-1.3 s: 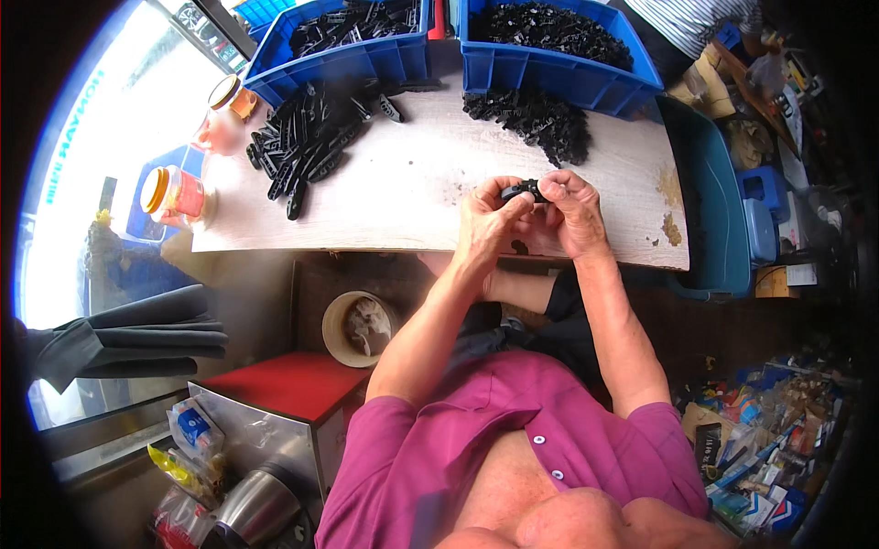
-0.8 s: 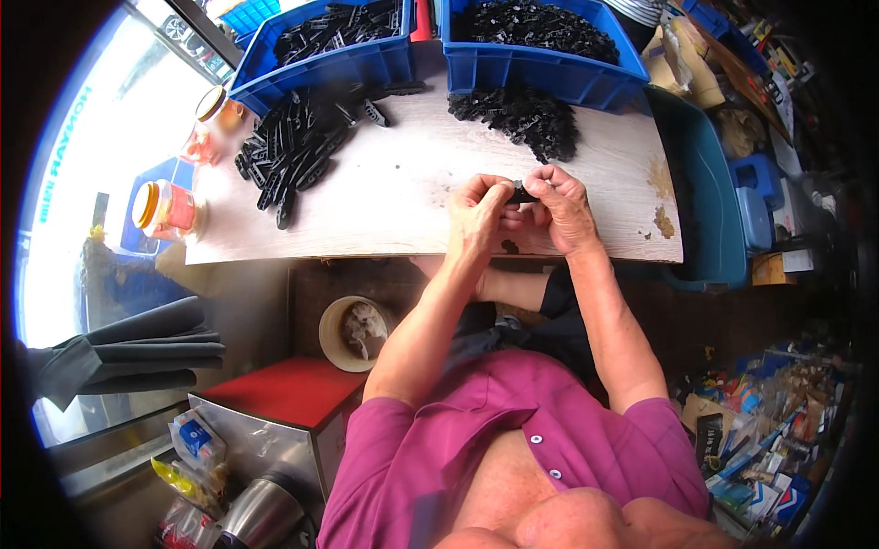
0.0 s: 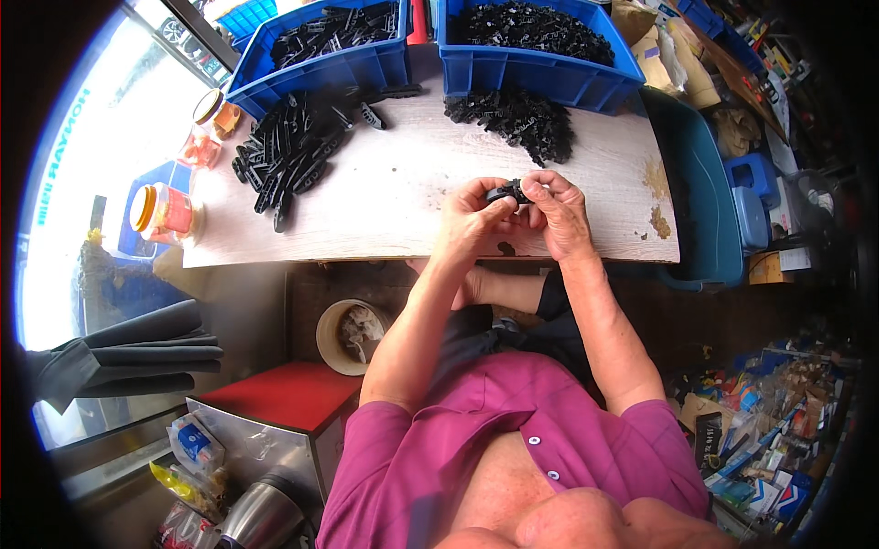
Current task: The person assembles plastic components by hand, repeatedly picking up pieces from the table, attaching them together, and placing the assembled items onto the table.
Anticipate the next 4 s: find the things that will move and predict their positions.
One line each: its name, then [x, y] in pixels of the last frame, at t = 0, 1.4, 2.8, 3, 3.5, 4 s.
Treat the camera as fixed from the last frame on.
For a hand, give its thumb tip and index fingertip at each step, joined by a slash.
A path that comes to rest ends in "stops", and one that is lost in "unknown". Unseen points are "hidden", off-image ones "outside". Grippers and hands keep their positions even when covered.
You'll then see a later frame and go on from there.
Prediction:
black plastic clip assembly: [508, 194] [578, 180] hidden hidden hidden hidden
small metal spring: hidden hidden [541, 181] [543, 182] [573, 187] [577, 186]
long black plastic piece: [282, 214] [282, 214] [282, 214] [282, 214] [281, 210] [353, 201]
left hand: [513, 200]/[514, 189] [527, 174]/[528, 158] [533, 184]/[533, 182] [534, 184]/[535, 181] [266, 208]/[258, 214] [358, 208]/[346, 203]
right hand: [529, 186]/[526, 182] [598, 172]/[591, 184] [549, 187]/[546, 179] [551, 188]/[548, 180] [554, 184]/[554, 187] [559, 183]/[559, 187]

